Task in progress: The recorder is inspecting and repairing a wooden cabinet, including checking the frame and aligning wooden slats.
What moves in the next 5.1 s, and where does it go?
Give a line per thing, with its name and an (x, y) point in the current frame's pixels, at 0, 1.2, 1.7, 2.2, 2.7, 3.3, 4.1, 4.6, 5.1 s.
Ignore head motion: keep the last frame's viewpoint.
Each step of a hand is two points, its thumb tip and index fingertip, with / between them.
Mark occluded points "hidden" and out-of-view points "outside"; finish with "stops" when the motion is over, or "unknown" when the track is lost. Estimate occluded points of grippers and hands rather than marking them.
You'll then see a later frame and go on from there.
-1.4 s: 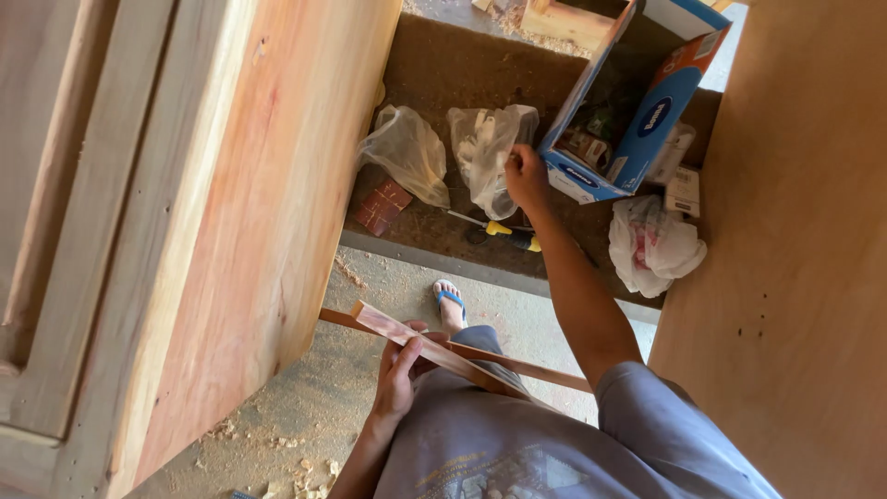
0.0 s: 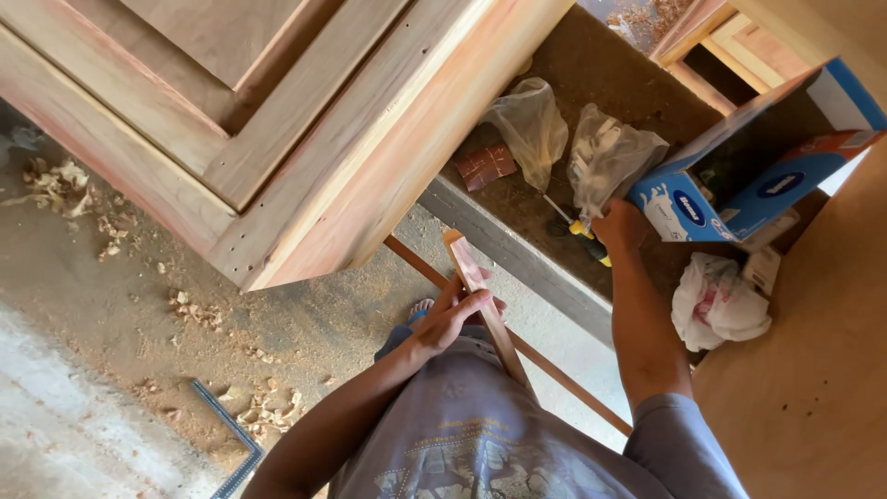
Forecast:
long wooden slat: (493, 322) (466, 345) (458, 333) (459, 334) (458, 342) (459, 348) (461, 360) (464, 398) (471, 401)
small white cabinet catch: hidden (448, 284) (421, 270) (416, 270) (414, 274) (420, 272) (423, 276) (430, 288) (439, 290)
left hand: (481, 293)/(486, 274) (440, 276)/(475, 314) (433, 267)/(474, 303) (433, 267)/(475, 299) (432, 265)/(471, 305) (432, 263)/(470, 306) (432, 263)/(468, 310) (429, 267)/(468, 302) (428, 264)/(483, 295)
right hand: (595, 217)/(606, 207) (444, 296)/(442, 245) (421, 273)/(426, 246) (421, 277)/(416, 254) (421, 294)/(407, 257) (423, 293)/(417, 253) (439, 299)/(431, 254) (445, 305)/(436, 266) (436, 308)/(423, 278)

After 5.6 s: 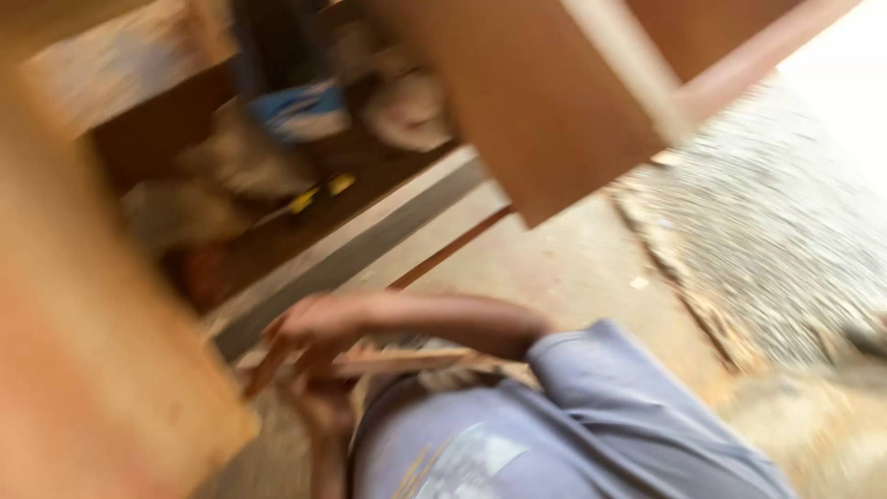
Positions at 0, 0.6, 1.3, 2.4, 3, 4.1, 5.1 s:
long wooden slat: (381, 362) (427, 341) (438, 330) (422, 321) (404, 304) outside outside
small white cabinet catch: (319, 317) (354, 296) (343, 301) (341, 309) (318, 206) hidden hidden
left hand: (340, 342)/(371, 313) (345, 288)/(375, 278) (329, 309)/(382, 296) (324, 322)/(358, 289) (339, 335)/(358, 319) outside outside
right hand: (312, 366)/(257, 376) (364, 313)/(336, 289) (373, 308)/(326, 272) (354, 308)/(327, 300) (318, 208)/(318, 198) outside outside

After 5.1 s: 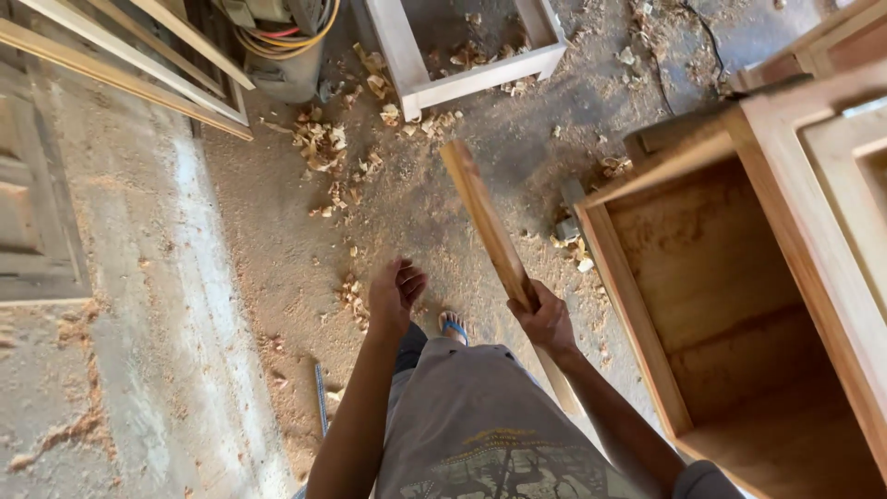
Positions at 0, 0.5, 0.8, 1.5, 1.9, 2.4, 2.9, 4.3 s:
long wooden slat: (517, 281) (486, 237) (503, 204) (552, 204) (562, 221) (573, 219) (558, 214) (695, 134)
left hand: (393, 258)/(406, 262) (429, 139)/(436, 137) (460, 97)/(466, 101) (566, 99)/(568, 105) (603, 92)/(603, 101) (598, 120)/(592, 138) (570, 71)/(569, 87) (719, 87)/(708, 91)
right hand: (508, 301)/(519, 286) (490, 248)/(500, 238) (499, 217)/(512, 209) (536, 217)/(551, 218) (541, 223)/(559, 226) (551, 223)/(557, 224) (544, 226)/(556, 223) (672, 164)/(701, 143)

